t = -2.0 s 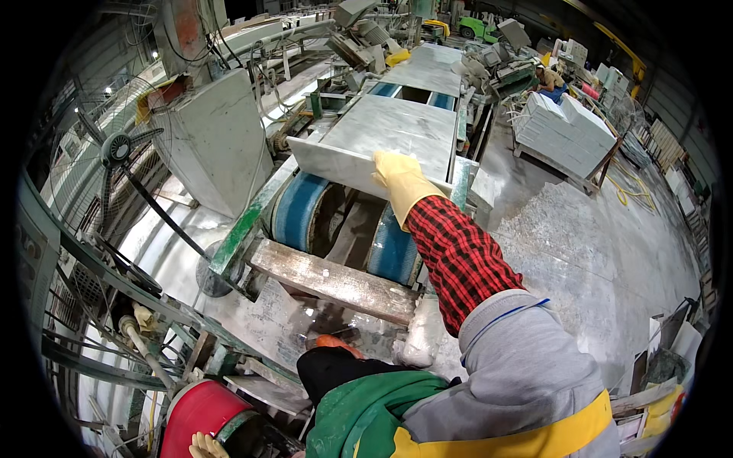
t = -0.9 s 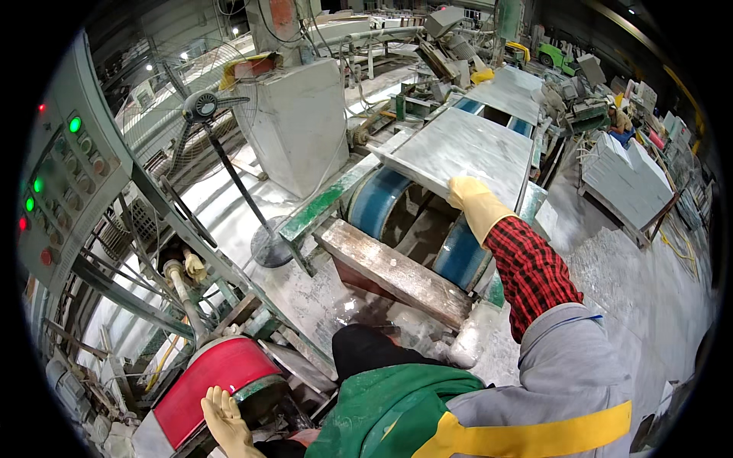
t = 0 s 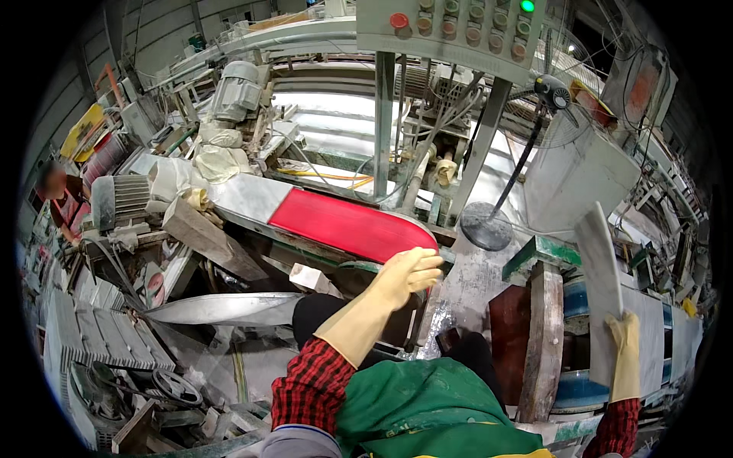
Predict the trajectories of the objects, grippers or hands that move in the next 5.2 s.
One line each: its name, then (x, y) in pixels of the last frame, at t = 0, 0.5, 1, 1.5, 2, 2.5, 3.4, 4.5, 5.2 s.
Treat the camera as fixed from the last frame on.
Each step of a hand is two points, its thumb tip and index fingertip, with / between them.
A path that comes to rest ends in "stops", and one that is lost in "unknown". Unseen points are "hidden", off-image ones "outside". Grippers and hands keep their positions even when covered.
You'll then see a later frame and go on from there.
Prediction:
long white-grey marble tile: (600, 281) (374, 225) (346, 226) (335, 222) (334, 221) (331, 226) (324, 212) stops
left hand: (421, 248)/(433, 253) (387, 230)/(400, 227) (337, 225)/(355, 221) (338, 238)/(346, 227) (422, 295)/(428, 289) (440, 297)/(445, 301) (431, 284)/(436, 297) (404, 277)/(409, 288) (396, 281)/(396, 293)
right hand: (609, 318)/(613, 316) (436, 243)/(424, 229) (466, 234)/(461, 242) (440, 222)/(442, 232) (430, 229)/(445, 225) (411, 230)/(431, 216) (438, 272)/(440, 260) (484, 268)/(485, 257) (582, 372)/(602, 371)

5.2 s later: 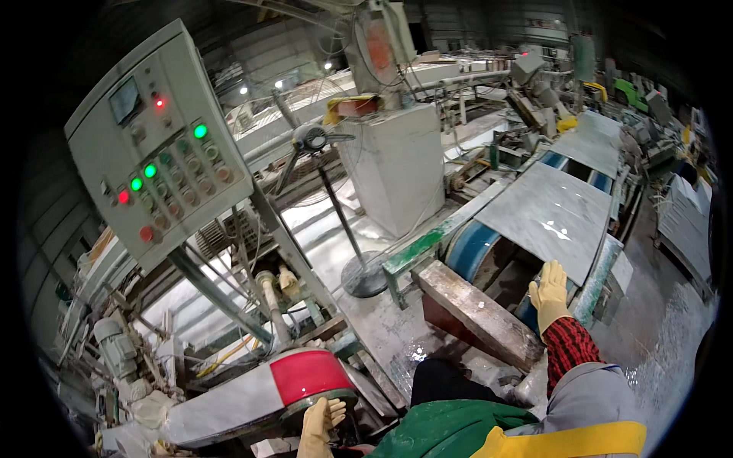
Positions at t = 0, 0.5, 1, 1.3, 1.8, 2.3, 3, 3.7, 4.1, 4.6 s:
left hand: (322, 397)/(335, 401) (311, 393)/(325, 396) (305, 394)/(319, 394) (303, 396)/(313, 395) (307, 398)/(317, 398) (310, 399)/(322, 398) (314, 394)/(325, 393) stops
right hand: (533, 285)/(548, 264) (527, 293)/(543, 269) (524, 297)/(541, 271) (523, 300)/(540, 272) (534, 266)/(538, 247) (538, 256)/(541, 242) (543, 229)/(542, 224) (542, 241)/(544, 236) (540, 245)/(546, 239) (547, 230)/(548, 234)

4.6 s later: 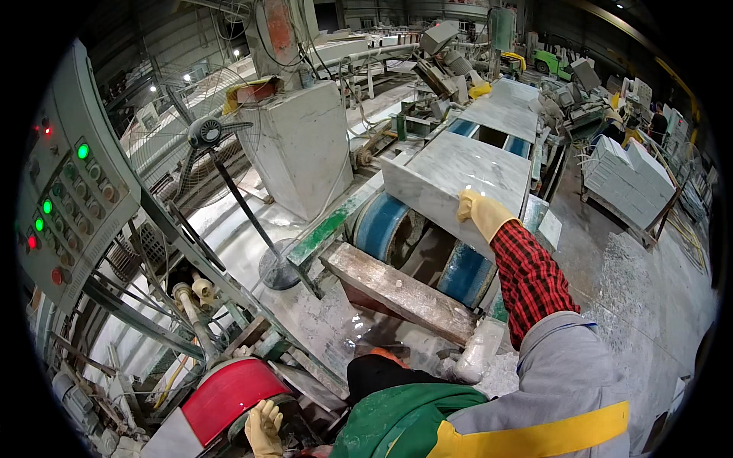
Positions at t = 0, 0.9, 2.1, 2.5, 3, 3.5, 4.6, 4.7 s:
long white-grey marble tile: (435, 207) (434, 209) (434, 212) (311, 278) (197, 409) (208, 402) (210, 410) (210, 410)
left hand: (250, 408)/(260, 401) (249, 408)/(259, 401) (253, 408)/(265, 397) (257, 378)/(273, 362) (215, 401)/(217, 389) (208, 407)/(210, 397) (255, 392)/(264, 383) (261, 390)/(271, 381)
right hand: (462, 197)/(463, 201) (450, 213)/(461, 212) (455, 210)/(462, 199) (370, 261)/(368, 248) (252, 372)/(220, 364) (256, 321)/(265, 323) (256, 342)/(259, 338) (256, 342)/(260, 337)

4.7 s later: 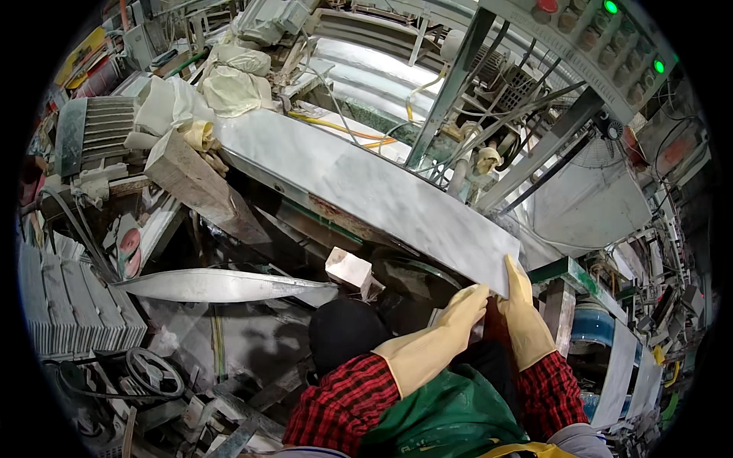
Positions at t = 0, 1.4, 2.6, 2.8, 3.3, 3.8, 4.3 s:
long white-grey marble tile: (424, 220) (474, 232) stops
left hand: (482, 283)/(481, 285) (460, 269)/(469, 277) (451, 265)/(452, 267) (453, 264)/(452, 266) (447, 259)/(449, 262) (437, 248)/(439, 252) (439, 250)/(443, 254)
right hand: (509, 256)/(504, 253) (509, 275)/(499, 251) (576, 399)/(586, 402) stops

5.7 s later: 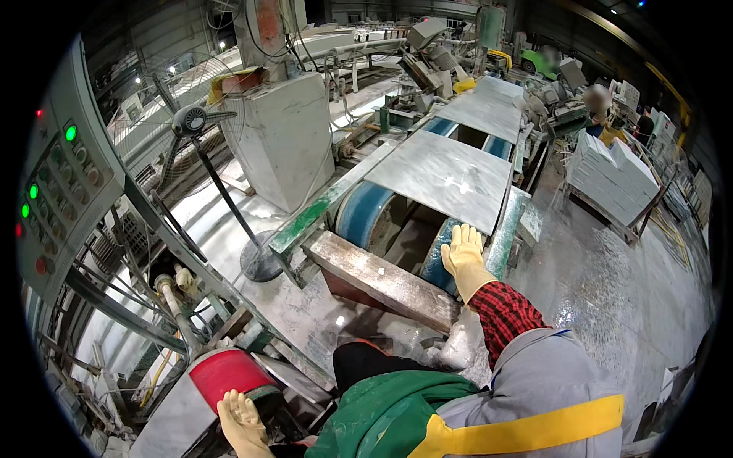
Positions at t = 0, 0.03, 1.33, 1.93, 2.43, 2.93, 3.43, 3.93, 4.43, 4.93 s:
long white-grey marble tile: (433, 191) (433, 191) (433, 191) (433, 191) (433, 191) (433, 191) (433, 191) (433, 191) (438, 170) (450, 180)
left hand: (217, 402)/(225, 394) (218, 402)/(227, 394) (219, 421)/(229, 414) (219, 421)/(222, 413) (219, 431)/(218, 424) (211, 429)/(214, 425) (217, 437)/(218, 427) (217, 422)/(222, 413) (213, 410)/(220, 399) (211, 407)/(217, 396)
right hand: (445, 246)/(458, 226) (445, 246)/(458, 226) (445, 245)/(459, 228) (445, 247)/(459, 225) (452, 233)/(453, 207) (445, 222)/(452, 201) (442, 221)/(449, 202) (444, 223)/(450, 203) (449, 198)/(453, 192) (452, 198)/(457, 188)

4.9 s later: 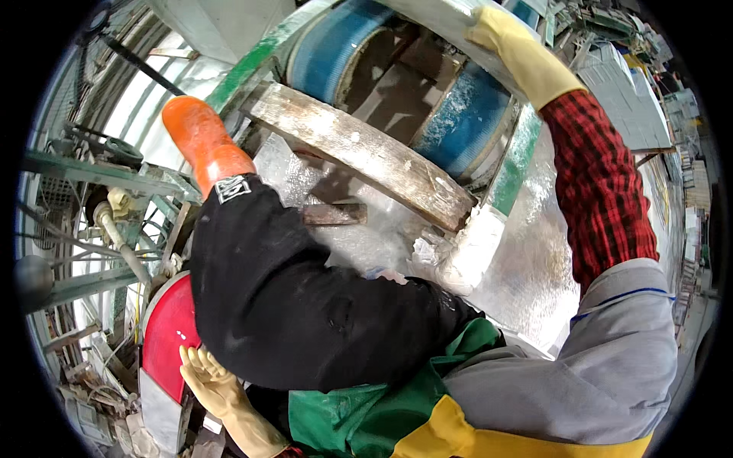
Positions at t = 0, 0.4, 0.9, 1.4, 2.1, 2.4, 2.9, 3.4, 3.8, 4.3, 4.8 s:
long white-grey marble tile: (464, 25) outside (113, 325) (158, 342) (171, 329) (171, 330) (178, 331) (175, 343) (167, 344) (165, 352) (168, 359)
left hand: (181, 367)/(183, 346) (164, 354)/(169, 333) (139, 389)/(123, 334) (165, 368)/(159, 350) (173, 370)/(167, 353) (216, 361)/(204, 349) (201, 344)/(204, 330) (202, 326)/(219, 308) (194, 335)/(214, 339) (199, 326)/(217, 309) (204, 324)/(219, 303)
right hand: (469, 48)/(475, 37) (445, 20)/(453, 2) (111, 253)/(96, 270) (159, 268)/(109, 267) (177, 211)/(182, 209) (180, 218)/(186, 214) (198, 225)/(209, 223) (200, 281)/(190, 266) (208, 278)/(215, 274) (205, 290)/(219, 277) (204, 285)/(213, 261)

